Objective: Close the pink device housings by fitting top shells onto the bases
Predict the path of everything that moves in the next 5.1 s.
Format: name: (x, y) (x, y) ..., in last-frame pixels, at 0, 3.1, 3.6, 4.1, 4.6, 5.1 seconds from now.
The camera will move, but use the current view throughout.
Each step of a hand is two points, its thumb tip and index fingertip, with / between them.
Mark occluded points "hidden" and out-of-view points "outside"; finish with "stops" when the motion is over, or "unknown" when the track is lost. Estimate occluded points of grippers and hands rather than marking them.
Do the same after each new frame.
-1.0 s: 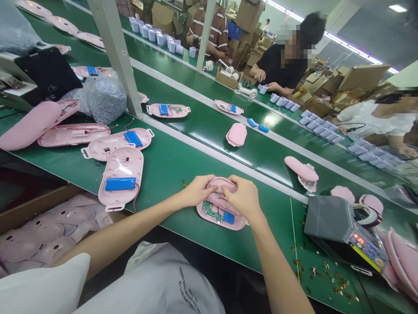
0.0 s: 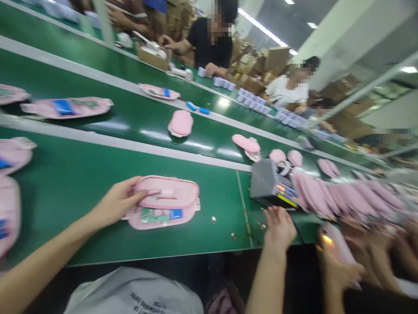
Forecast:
pink top shell: (166, 192) (183, 128) stops
pink base with battery and circuit board: (69, 107) (119, 128) (175, 205) (179, 205) (171, 212) (171, 212)
pink top shell: hidden hidden hidden outside (166, 204) (171, 200)
left hand: (153, 193)/(153, 187) (127, 119)/(114, 101) (159, 228)/(168, 199) (168, 205)/(155, 204) (157, 199)/(164, 199) (155, 201)/(161, 203)

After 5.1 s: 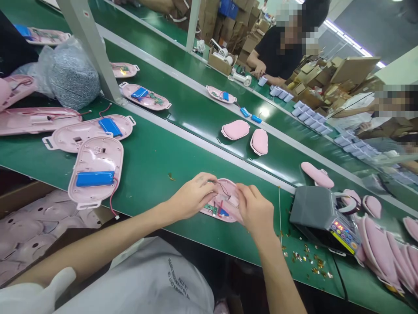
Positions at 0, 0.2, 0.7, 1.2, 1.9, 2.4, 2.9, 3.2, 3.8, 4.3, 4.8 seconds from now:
pink top shell: (225, 195) (221, 188) (219, 186) (217, 189) (214, 184) (205, 183) (203, 169) (220, 182) (217, 181) (220, 183) (215, 187)
left hand: (213, 192)/(216, 195) (215, 189)/(218, 193) (213, 189)/(216, 192) (216, 185)/(212, 172) (212, 187)/(213, 182) (213, 186)/(211, 177) (212, 176)/(209, 171) (223, 181)/(220, 174) (213, 181)/(219, 175) (213, 182)/(218, 177) (213, 188)/(217, 188)
right hand: (238, 191)/(234, 189) (229, 190)/(231, 187) (234, 181)/(235, 182) (231, 180)/(229, 183) (217, 183)/(215, 177) (341, 258)/(320, 250) (335, 246)/(328, 245) (283, 211)/(274, 211) (220, 179)/(219, 183) (222, 178)/(232, 178) (228, 188)/(227, 189)

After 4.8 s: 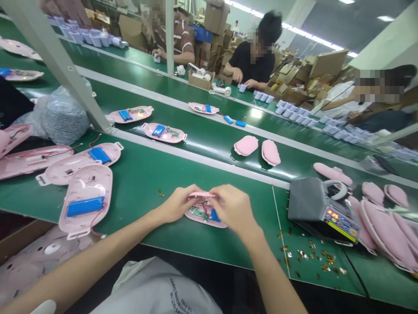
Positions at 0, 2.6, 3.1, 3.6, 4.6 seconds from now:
pink top shell: (204, 196) (245, 141) stops
pink base with battery and circuit board: (163, 133) (199, 194) (206, 199) (211, 200) (220, 211)
pink top shell: hidden hidden hidden (294, 312) (244, 217)
left hand: (199, 197)/(205, 197) (207, 193)/(210, 188) (219, 192)/(213, 196) (213, 203)/(206, 195) (226, 214)/(227, 215)
right hand: (212, 195)/(211, 196) outside outside outside (250, 211)/(246, 209)

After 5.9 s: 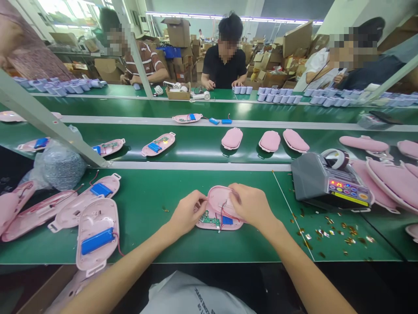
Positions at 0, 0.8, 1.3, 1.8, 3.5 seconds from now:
pink top shell: (226, 201) (198, 193) (230, 190) (235, 190) (211, 220)
left hand: (203, 202)/(206, 204) (203, 201)/(205, 190) (206, 189)/(205, 186) (208, 193)/(204, 186) (193, 230)/(208, 210)

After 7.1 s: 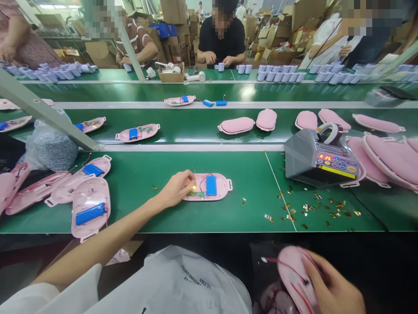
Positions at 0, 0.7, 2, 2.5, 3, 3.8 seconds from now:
pink base with battery and circuit board: (206, 187) (196, 192) stops
pink top shell: (299, 277) (183, 174) hidden (202, 175) (189, 177) (194, 180)
left hand: (193, 181)/(192, 184) (182, 174)/(181, 170) unknown
right hand: (303, 258)/(298, 256) (185, 161)/(181, 164) (336, 169)/(323, 176) (323, 188)/(326, 192) (187, 168)/(189, 173) (192, 170)/(198, 168)

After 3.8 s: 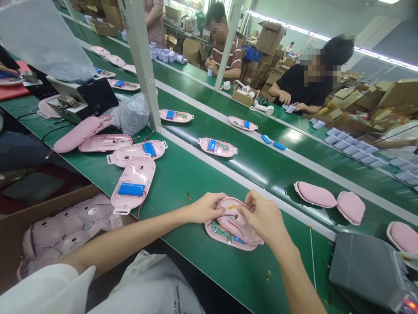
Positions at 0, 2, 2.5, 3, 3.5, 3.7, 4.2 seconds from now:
pink top shell: (236, 218) (296, 183) stops
pink base with battery and circuit board: (217, 147) (244, 147) (251, 228) (254, 231) (239, 229) (240, 223) (229, 228)
pink top shell: hidden hidden hidden hidden (244, 211) (262, 202) (256, 213)
left hand: (225, 213)/(232, 208) (252, 144)/(249, 135) (238, 214)/(238, 205) (239, 217)/(236, 218) (231, 203)/(230, 205) (227, 204)/(228, 206) (229, 207)/(230, 210)

